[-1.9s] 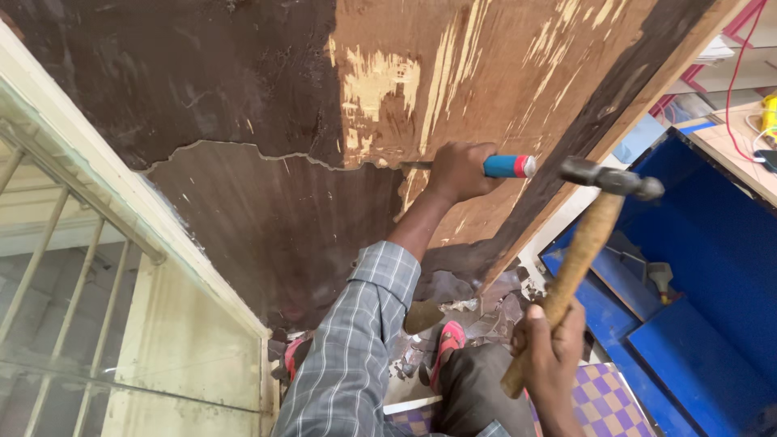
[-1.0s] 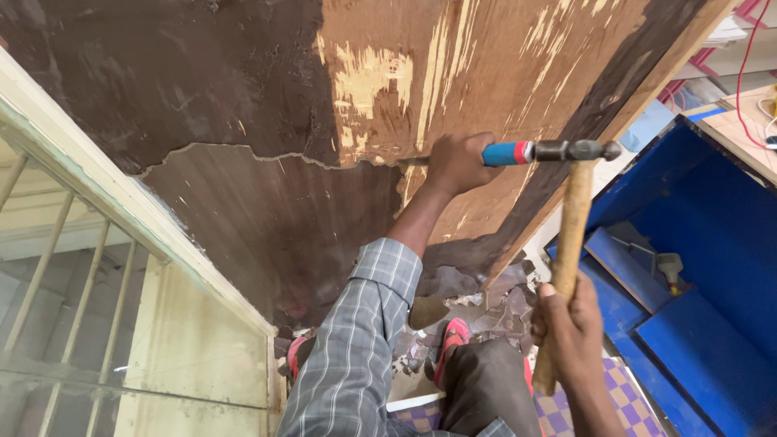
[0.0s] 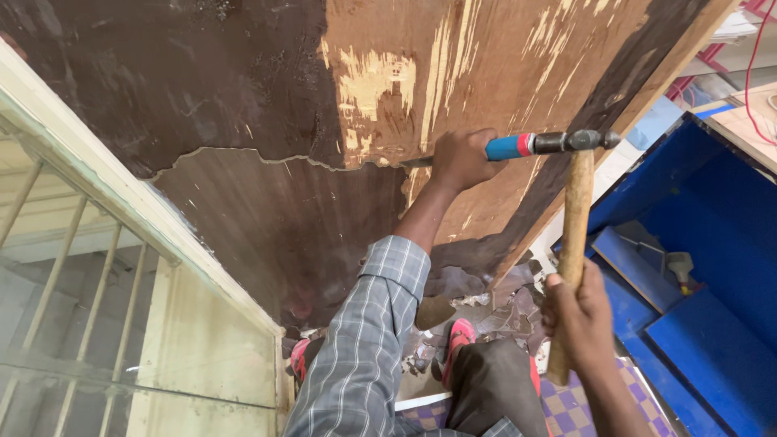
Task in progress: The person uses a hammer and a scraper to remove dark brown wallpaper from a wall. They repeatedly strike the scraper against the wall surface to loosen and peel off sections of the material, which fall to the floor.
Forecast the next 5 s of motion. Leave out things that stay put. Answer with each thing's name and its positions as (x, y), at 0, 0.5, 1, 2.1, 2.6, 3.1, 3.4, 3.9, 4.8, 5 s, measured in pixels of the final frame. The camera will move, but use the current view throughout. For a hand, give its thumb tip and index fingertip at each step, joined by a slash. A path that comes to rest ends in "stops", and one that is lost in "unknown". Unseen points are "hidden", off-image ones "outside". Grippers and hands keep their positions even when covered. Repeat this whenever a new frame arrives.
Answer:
ball-peen hammer with wooden handle: (574, 228) (617, 223) (568, 230) (573, 229) (603, 231) (547, 252) (572, 259) (571, 260) (593, 243) (564, 244)
chisel scraper with blue and red handle: (494, 149) (489, 154) (491, 153) (492, 153) (490, 153) (450, 208) (495, 205) (496, 180) (496, 169) (496, 170)
left hand: (505, 157)/(494, 149) (501, 161)/(489, 153) (500, 159)/(489, 152) (500, 160)/(490, 154) (499, 161)/(489, 154) (457, 214)/(451, 204) (499, 212)/(493, 199) (504, 187)/(497, 176) (508, 177)/(499, 165) (506, 177)/(498, 166)
right hand: (553, 278)/(559, 262) (578, 272)/(586, 259) (541, 277)/(547, 262) (550, 273)/(552, 260) (582, 273)/(580, 257) (537, 298)/(537, 281) (553, 305)/(554, 290) (552, 303)/(552, 288) (555, 295)/(560, 285) (540, 286)/(545, 276)

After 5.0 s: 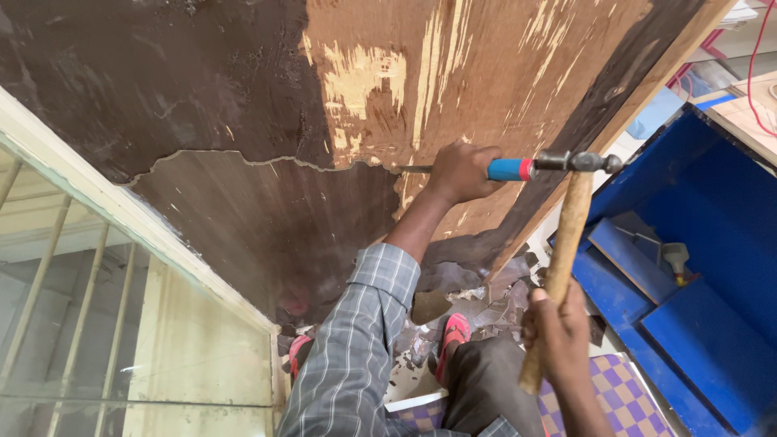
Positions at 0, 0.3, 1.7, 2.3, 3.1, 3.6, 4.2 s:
ball-peen hammer with wooden handle: (566, 249) (607, 245) (621, 238) (576, 246) (587, 257) (562, 255) (641, 233)
chisel scraper with blue and red handle: (495, 169) (495, 168) (492, 163) (461, 178) (487, 174) (488, 170) (487, 160)
left hand: (505, 177)/(497, 165) (504, 174)/(497, 163) (499, 172)/(491, 159) (469, 187)/(462, 176) (497, 180)/(487, 168) (495, 177)/(487, 165) (494, 168)/(486, 158)
right hand: (541, 292)/(546, 281) (558, 288)/(567, 278) (574, 281)/(586, 265) (560, 288)/(560, 276) (561, 305)/(561, 287) (534, 306)/(541, 292) (596, 285)/(601, 266)

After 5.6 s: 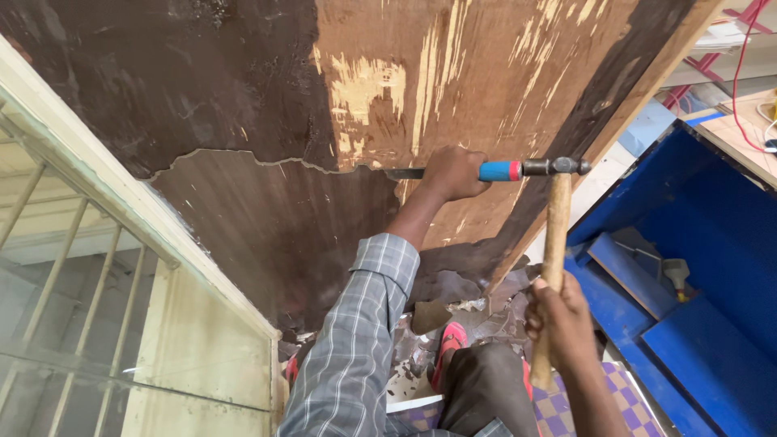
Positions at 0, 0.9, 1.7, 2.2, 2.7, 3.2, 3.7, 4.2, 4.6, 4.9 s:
ball-peen hammer with wooden handle: (555, 249) (548, 273) (570, 250) (593, 246) (534, 262) (553, 266) (539, 264) (528, 262) (530, 253) (578, 248)
chisel scraper with blue and red handle: (487, 171) (476, 189) (472, 169) (481, 174) (464, 166) (462, 185) (460, 175) (463, 173) (460, 166) (464, 163)
left hand: (486, 179)/(479, 173) (480, 196)/(472, 185) (480, 176)/(472, 162) (482, 184)/(477, 174) (465, 179)/(460, 166) (467, 193)/(457, 182) (468, 181)/(460, 171) (472, 180)/(464, 166) (468, 176)/(462, 162) (471, 173)/(465, 158)
right hand: (536, 281)/(537, 275) (530, 310)/(529, 295) (523, 294)/(534, 284) (547, 290)/(556, 277) (522, 291)/(518, 278) (531, 303)/(530, 287) (520, 308)/(519, 292) (501, 307)/(510, 290) (505, 297)/(508, 285) (532, 293)/(544, 279)

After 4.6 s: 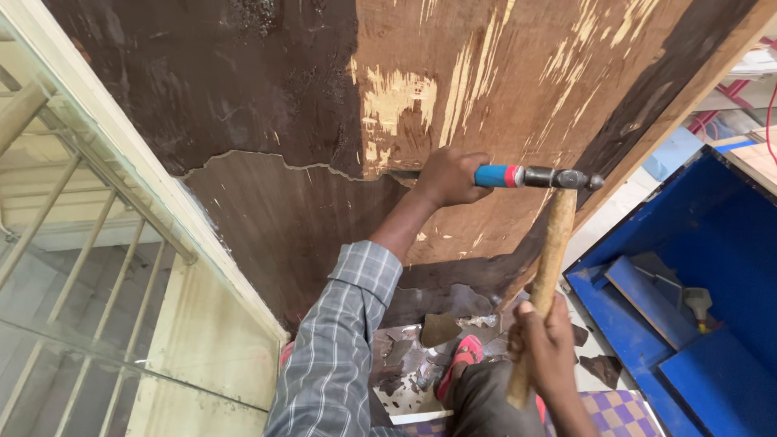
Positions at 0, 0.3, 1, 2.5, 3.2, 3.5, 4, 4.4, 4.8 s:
ball-peen hammer with wooden handle: (550, 265) (600, 262) (635, 245) (614, 271) (672, 267) (632, 258) (653, 244) (595, 261) (514, 362)
chisel scraper with blue and red handle: (482, 176) (486, 173) (486, 172) (479, 176) (486, 177) (485, 174) (484, 168) (448, 215) (442, 379)
left hand: (490, 186)/(484, 172) (492, 184)/(488, 168) (490, 181)/(485, 170) (485, 187)/(482, 172) (488, 186)/(483, 176) (486, 183)/(482, 173) (484, 179)/(480, 168) (446, 228)/(447, 216) (439, 371)/(445, 370)
right hand: (523, 307)/(527, 295) (552, 305)/(564, 292) (581, 296)/(591, 284) (575, 324)/(577, 304) (583, 302)/(600, 292) (593, 306)/(592, 287) (593, 290)/(599, 277) (560, 307)/(563, 293) (499, 383)/(499, 384)

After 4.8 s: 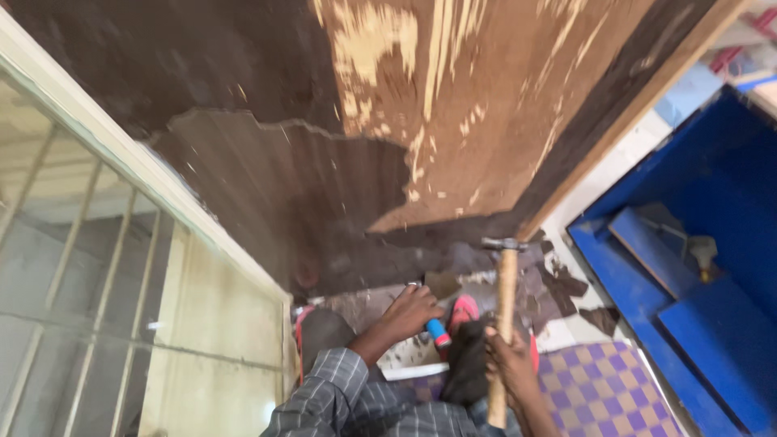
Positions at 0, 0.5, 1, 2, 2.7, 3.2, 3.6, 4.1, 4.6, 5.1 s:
ball-peen hammer with wooden handle: (505, 311) (469, 361) (472, 380) (394, 381) (398, 362) (398, 357) (487, 273) (562, 238) (592, 223) (619, 213)
chisel scraper with blue and red handle: (433, 327) (420, 392) (399, 386) (316, 333) (365, 330) (389, 317) (450, 157) (494, 125) (501, 117) (497, 109)
left hand: (431, 319)/(437, 318) (420, 381)/(423, 377) (397, 378)/(400, 367) (321, 329)/(325, 322) (362, 328)/(368, 314) (384, 316)/(391, 302) (439, 159)/(443, 135) (479, 127)/(486, 104) (481, 114)/(486, 101) (477, 109)/(482, 96)
right hand: (488, 331)/(489, 331) (458, 374)/(460, 377) (464, 393)/(465, 393) (383, 392)/(389, 401) (394, 377)/(400, 383) (397, 376)/(398, 378) (476, 303)/(475, 295) (533, 285)/(534, 269) (553, 271)/(557, 257) (571, 265)/(575, 249)

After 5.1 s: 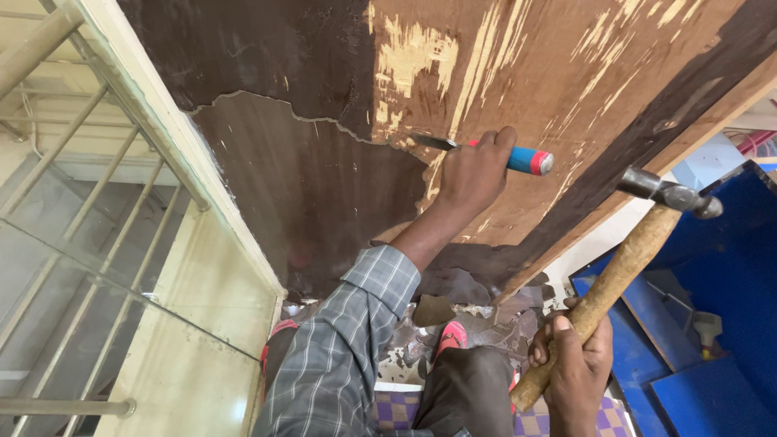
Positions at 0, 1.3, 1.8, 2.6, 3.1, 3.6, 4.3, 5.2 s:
ball-peen hammer with wooden handle: (617, 277) (558, 256) (601, 262) (569, 259) (606, 262) (619, 265) (567, 260) (576, 240)
chisel scraper with blue and red handle: (515, 158) (491, 146) (510, 158) (500, 166) (511, 169) (509, 167) (508, 161) (514, 152)
left hand: (496, 154)/(502, 143) (476, 150)/(484, 135) (493, 158)/(498, 144) (485, 164)/(493, 148) (498, 169)/(503, 151) (497, 171)/(503, 148) (498, 164)/(500, 148) (500, 158)/(503, 142)
right hand: (563, 319)/(570, 304) (535, 295)/(537, 282) (559, 305)/(566, 291) (531, 306)/(537, 294) (554, 311)/(563, 297) (559, 316)/(570, 303) (535, 300)/(545, 293) (539, 278)/(547, 274)

